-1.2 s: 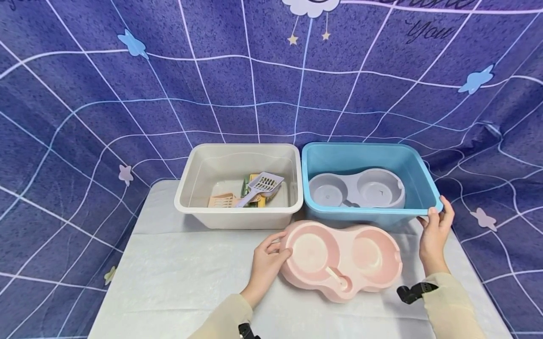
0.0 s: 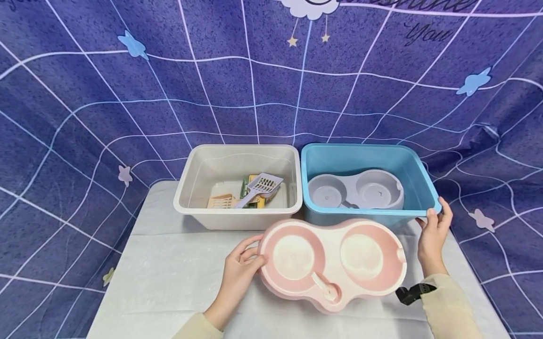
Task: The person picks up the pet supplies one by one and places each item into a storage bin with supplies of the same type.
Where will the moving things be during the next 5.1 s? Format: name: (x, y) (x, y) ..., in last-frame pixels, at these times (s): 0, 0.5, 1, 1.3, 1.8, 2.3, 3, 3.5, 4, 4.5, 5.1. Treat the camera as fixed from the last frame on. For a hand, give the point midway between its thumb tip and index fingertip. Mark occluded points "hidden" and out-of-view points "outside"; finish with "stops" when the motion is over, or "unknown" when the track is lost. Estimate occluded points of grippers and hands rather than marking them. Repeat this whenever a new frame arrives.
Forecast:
pink double pet bowl: (333, 261) (334, 250) (332, 232) (334, 223) (334, 206) (337, 197) (348, 178) (356, 168) (360, 166) (360, 167) (366, 175)
left hand: (259, 247) (255, 239) (251, 224) (253, 214) (257, 196) (263, 186) (278, 166) (292, 153) (301, 150) (307, 151) (318, 159)

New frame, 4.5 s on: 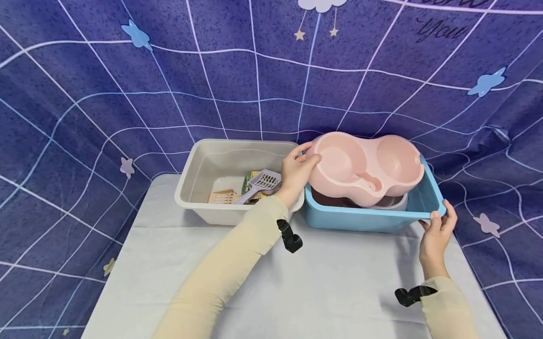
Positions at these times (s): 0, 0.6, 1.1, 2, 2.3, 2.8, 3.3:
pink double pet bowl: (365, 167) (370, 175) (368, 177) (366, 179) stops
left hand: (311, 149) (321, 157) (321, 161) (316, 168) (317, 174) (315, 188) (307, 202)

